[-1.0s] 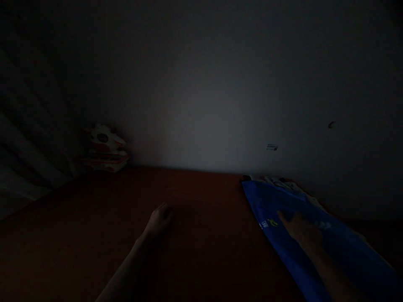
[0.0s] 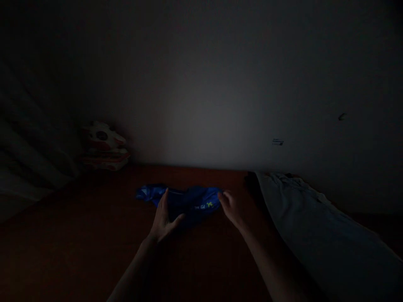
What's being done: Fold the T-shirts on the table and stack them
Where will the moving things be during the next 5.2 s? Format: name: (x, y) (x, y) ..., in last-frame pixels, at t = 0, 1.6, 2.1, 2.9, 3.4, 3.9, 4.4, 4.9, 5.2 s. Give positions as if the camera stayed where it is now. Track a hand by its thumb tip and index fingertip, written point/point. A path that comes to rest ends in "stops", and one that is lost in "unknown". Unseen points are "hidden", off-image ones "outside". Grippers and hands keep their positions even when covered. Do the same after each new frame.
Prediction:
blue sports T-shirt: (186, 204) (98, 216) stops
grey T-shirt: (321, 235) (321, 235) (307, 215) (277, 174) (201, 210) (201, 207) (136, 178) (128, 193) (128, 193)
black T-shirt: (252, 185) (252, 185) (252, 185) (252, 185) (252, 185) (252, 185) (252, 185) (252, 185) (325, 230)
left hand: (180, 213)/(167, 190) (180, 209)/(181, 205) (181, 207)/(181, 205) (176, 203)/(173, 194) (194, 227)/(184, 193) (184, 219)/(186, 200) (135, 185)/(124, 171) (189, 208)/(190, 206) (194, 212)/(195, 213)
right hand: (219, 192)/(217, 195) (292, 205)/(301, 213) unknown

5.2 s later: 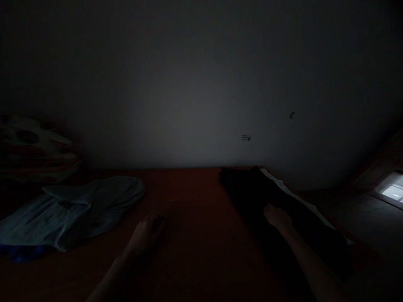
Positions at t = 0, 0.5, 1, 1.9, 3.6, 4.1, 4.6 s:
black T-shirt: (283, 214) (269, 208) (166, 223) (105, 195) (96, 210) stops
black T-shirt: hidden hidden (279, 219) (279, 219) hidden hidden (183, 225)
left hand: (164, 220)/(166, 220) (165, 218)/(159, 204) (150, 234)/(143, 199) (102, 206)/(95, 188) (149, 234)/(149, 232) (148, 231)/(143, 226) (152, 252)/(140, 217)
right hand: (266, 207)/(266, 213) (236, 170)/(233, 175) unknown

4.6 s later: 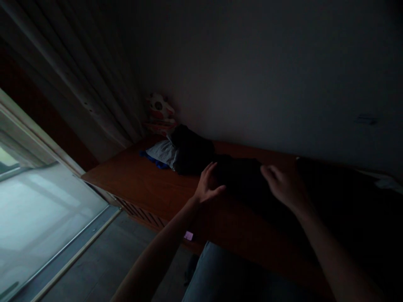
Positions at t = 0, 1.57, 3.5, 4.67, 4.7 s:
black T-shirt: (249, 183) (197, 143) stops
black T-shirt with white tag: (356, 218) (356, 218) (245, 174) (163, 166) (163, 167)
left hand: (225, 188)/(217, 164) (237, 173)/(241, 171) (246, 177)/(236, 159) (161, 165)/(156, 167) (162, 165)/(156, 165)

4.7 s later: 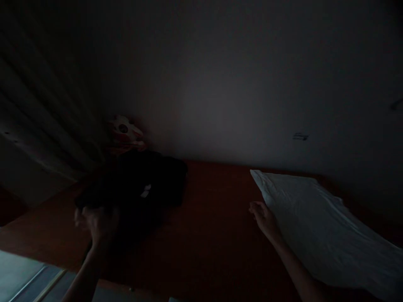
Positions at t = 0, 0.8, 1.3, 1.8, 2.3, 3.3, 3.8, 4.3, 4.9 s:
black T-shirt with white tag: (123, 206) (134, 230) stops
white printed T-shirt: (321, 226) (314, 224) (311, 199) (236, 232) (214, 216) (144, 205) (110, 200) stops
left hand: (122, 203)/(114, 205) (210, 204)/(210, 205) (209, 195)/(205, 189) (214, 200)/(213, 200) (212, 215)/(207, 191) unknown
right hand: (254, 203)/(253, 203) (320, 204)/(315, 209) (336, 117)/(324, 125) (242, 220)/(243, 201) (218, 194)/(215, 192) (239, 200)/(238, 202) (238, 202)/(235, 202) (235, 201)/(234, 202) (238, 200)/(236, 199)

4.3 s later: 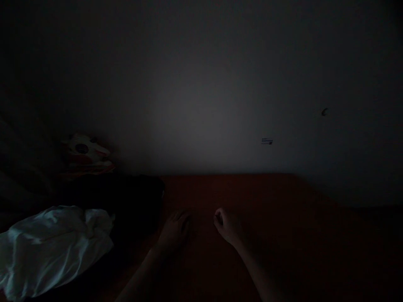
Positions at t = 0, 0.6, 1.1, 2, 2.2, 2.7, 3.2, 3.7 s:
white printed T-shirt: (54, 247) (54, 247) (54, 247) (54, 247) (54, 247) (54, 245) (146, 200) (188, 225)
left hand: (186, 222)/(190, 215) (186, 224)/(190, 217) (187, 224)/(191, 218) (176, 237)/(177, 215) (129, 232)/(116, 211) (15, 246)/(11, 238) (138, 179)/(131, 166) (194, 227)/(194, 212)
right hand: (216, 217)/(216, 218) (219, 215)/(217, 213) (220, 214)/(219, 213) (220, 213)/(221, 214) (220, 213)/(221, 213) (220, 212)/(221, 213) (231, 205)/(231, 203) (206, 231)/(211, 209)

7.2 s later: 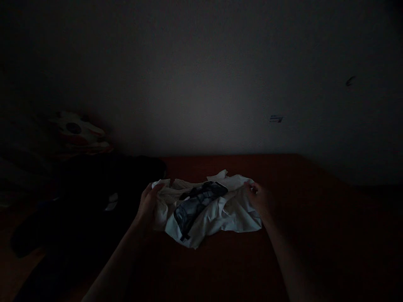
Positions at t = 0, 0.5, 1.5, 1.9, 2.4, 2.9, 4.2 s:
white printed T-shirt: (205, 208) (195, 240) (204, 233) (202, 229) (203, 222) (196, 218) (212, 235)
left hand: (164, 183)/(162, 183) (186, 198)/(184, 192) (179, 199)/(176, 191) (174, 188)/(168, 188) (142, 222)/(150, 213) (150, 177)/(150, 189) (143, 242)/(141, 244)
right hand: (245, 184)/(246, 189) (218, 213)/(216, 215) (238, 194)/(239, 189) (243, 187)/(242, 186) (270, 214)/(264, 212) (252, 192)/(247, 201) (279, 234)/(288, 244)

